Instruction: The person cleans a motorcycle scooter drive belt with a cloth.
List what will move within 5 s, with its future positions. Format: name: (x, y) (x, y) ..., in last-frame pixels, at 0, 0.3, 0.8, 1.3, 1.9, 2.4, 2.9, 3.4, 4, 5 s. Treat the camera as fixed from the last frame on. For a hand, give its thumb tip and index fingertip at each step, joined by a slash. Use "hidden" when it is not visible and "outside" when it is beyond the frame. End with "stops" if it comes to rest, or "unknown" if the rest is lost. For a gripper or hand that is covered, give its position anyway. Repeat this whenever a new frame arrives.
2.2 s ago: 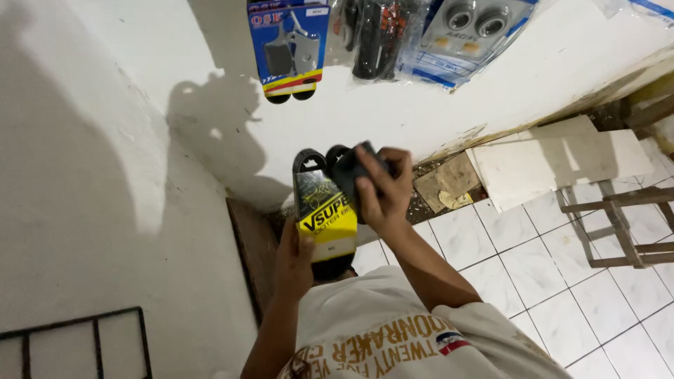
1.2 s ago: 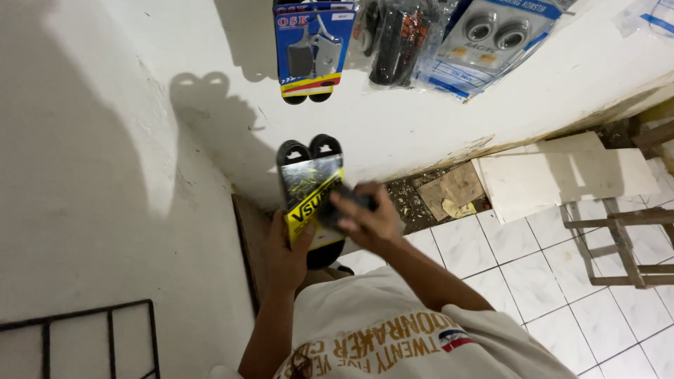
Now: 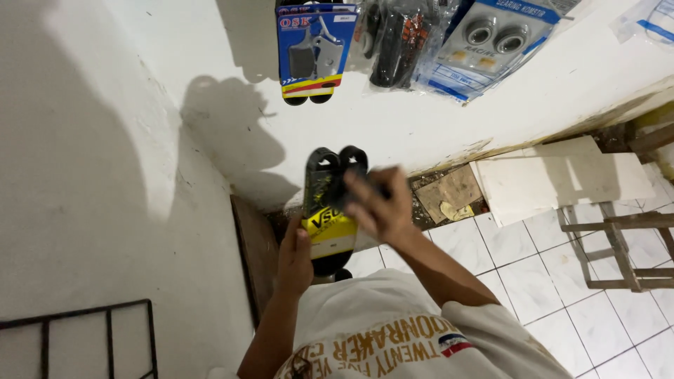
scooter drive belt in yellow and black sleeve: (331, 211) (318, 203) (325, 208) (322, 205) (322, 182) (319, 162) (312, 163) (313, 171) (320, 177) (327, 178)
dark grey cloth: (350, 191) (330, 218) (334, 218) (340, 189) (349, 165) (345, 143) (331, 133) (326, 147) (322, 167) (337, 115)
left hand: (301, 232)/(305, 214) (281, 232)/(301, 208) (289, 230)/(305, 210) (285, 225)/(302, 207) (283, 200)/(304, 183) (281, 176)/(303, 162) (269, 172)/(291, 161) (277, 186)/(291, 170) (287, 198)/(297, 184) (297, 197)/(311, 181)
right hand: (346, 205)/(352, 174) (316, 249)/(311, 226) (320, 241)/(319, 213) (332, 204)/(335, 169) (337, 180)/(340, 140) (337, 158)/(341, 116) (322, 150)/(327, 108) (322, 164)/(325, 126) (316, 184)/(337, 157) (329, 120)/(357, 97)

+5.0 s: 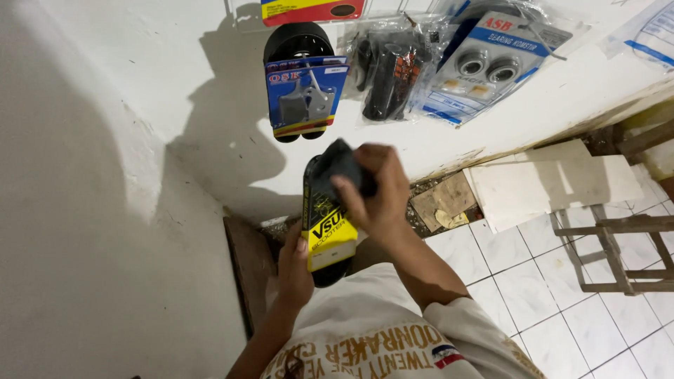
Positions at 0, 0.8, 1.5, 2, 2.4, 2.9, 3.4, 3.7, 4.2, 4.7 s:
scooter drive belt in yellow and black sleeve: (330, 219) (328, 221) (324, 220) (325, 218) (326, 216) (323, 217) (325, 212) (328, 223) (316, 217) (307, 209)
dark grey cloth: (340, 171) (318, 198) (331, 179) (329, 158) (336, 161) (310, 214) (314, 231) (351, 185) (347, 202) (344, 214)
left hand: (300, 241)/(313, 221) (299, 241)/(306, 223) (299, 240)/(309, 219) (298, 240)/(307, 220) (296, 238)/(303, 220) (296, 239)/(304, 219) (298, 243)/(300, 222) (299, 240)/(310, 222) (288, 244)/(299, 223) (280, 245)/(308, 227)
right hand: (333, 176)/(359, 153) (315, 212)/(335, 191) (321, 189)/(345, 166) (327, 161)/(352, 143) (335, 160)/(357, 145) (306, 231)/(326, 207) (314, 243)/(332, 221) (351, 194)/(372, 179) (342, 204)/(364, 187) (338, 216)/(356, 199)

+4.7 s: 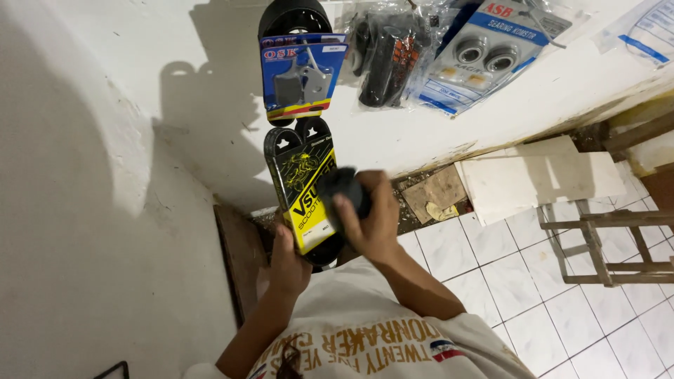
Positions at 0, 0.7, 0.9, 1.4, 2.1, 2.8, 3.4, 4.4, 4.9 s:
scooter drive belt in yellow and black sleeve: (305, 191) (309, 184) (315, 191) (318, 181) (305, 182) (300, 181) (305, 185) (300, 184) (296, 182)
dark grey cloth: (344, 195) (309, 243) (351, 195) (321, 233) (324, 251) (342, 231) (345, 222) (329, 256) (327, 257)
left hand: (277, 226)/(305, 209) (274, 215)/(309, 201) (279, 218)/(303, 198) (284, 211)/(323, 206) (272, 206)/(309, 192) (266, 209)/(302, 186) (272, 211)/(308, 190) (268, 213)/(306, 196) (265, 213)/(305, 194)
right hand: (338, 197)/(357, 181) (313, 246)/(326, 227) (334, 206)/(355, 187) (314, 241)/(334, 213) (325, 264)/(330, 239) (336, 246)/(342, 217) (339, 236)/(347, 210) (328, 269)/(336, 244) (323, 269)/(337, 247)

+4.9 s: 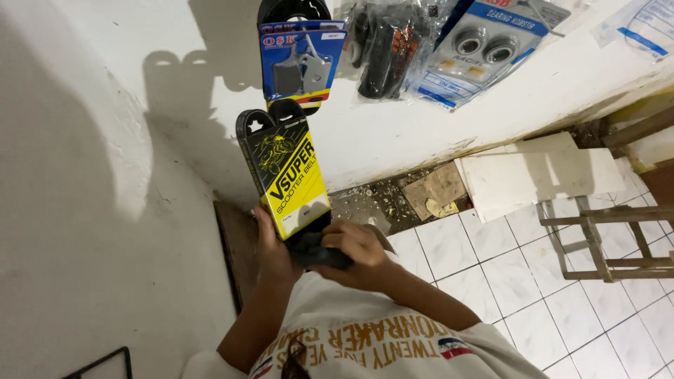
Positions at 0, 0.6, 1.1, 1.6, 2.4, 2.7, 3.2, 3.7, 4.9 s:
scooter drive belt in yellow and black sleeve: (285, 177) (284, 177) (274, 175) (277, 175) (305, 183) (290, 181) (314, 196) (313, 190) hidden
dark grey cloth: (317, 252) (320, 251) (334, 235) (329, 246) (358, 198) (341, 230) (352, 194) (307, 207) hidden
left hand: (255, 209)/(295, 189) (256, 214)/(297, 193) (245, 214)/(280, 186) (246, 214)/(285, 188) (264, 211)/(290, 191) (248, 220)/(288, 191) (275, 230)/(293, 200) (294, 237)/(292, 201) unknown
right hand: (314, 264)/(327, 241) (311, 266)/(327, 242) (330, 242)/(341, 222) (319, 253)/(334, 233) (354, 203)/(370, 185) (337, 240)/(351, 218) (351, 200)/(376, 178) (304, 208)/(324, 190) unknown

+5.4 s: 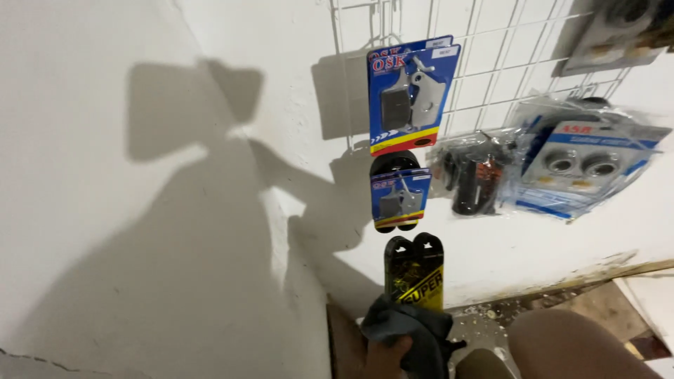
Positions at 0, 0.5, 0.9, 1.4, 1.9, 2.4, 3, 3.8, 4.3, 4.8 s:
scooter drive belt in yellow and black sleeve: hidden hidden (420, 301) (434, 317) (427, 316) (421, 316) (412, 312) (428, 322) (426, 320) (424, 317)
dark grey cloth: hidden hidden (422, 332) (437, 330) (430, 305) (438, 287) (450, 290) (450, 289) (449, 284) (457, 289)

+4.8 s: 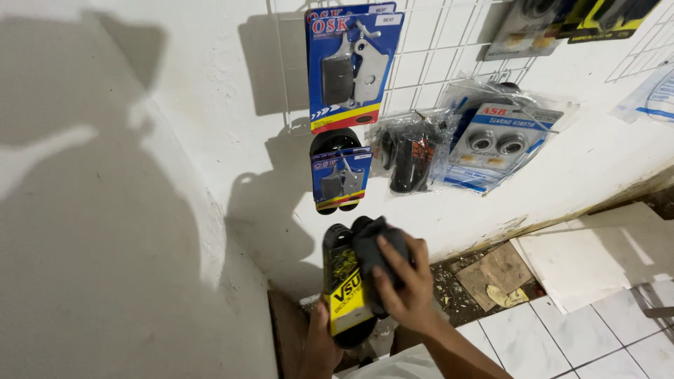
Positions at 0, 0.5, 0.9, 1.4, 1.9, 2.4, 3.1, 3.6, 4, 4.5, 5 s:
scooter drive belt in yellow and black sleeve: (350, 283) (360, 287) (359, 282) (362, 287) (358, 289) (360, 288) (368, 283) (368, 282) (370, 288) (366, 283) (359, 276)
dark grey cloth: (380, 256) (391, 252) (366, 265) (382, 265) (384, 258) (391, 260) (378, 297) (383, 290) (415, 262) (417, 254) (402, 257)
left hand: (315, 301)/(344, 285) (328, 299)/(357, 288) (325, 299)/(351, 286) (329, 302)/(354, 289) (326, 306)/(353, 291) (327, 305)/(351, 290) (335, 305)/(359, 291) (339, 304)/(359, 289) (336, 304)/(362, 291) (331, 301)/(357, 288) (327, 298)/(355, 284)
right hand: (373, 277)/(374, 247) (385, 268)/(387, 238) (363, 286)/(359, 261) (379, 281)/(380, 255) (378, 278)/(381, 252) (383, 277)/(385, 250) (386, 302)/(382, 278) (391, 301)/(390, 275) (411, 274)/(417, 246) (412, 265)/(419, 235) (398, 272)/(399, 244)

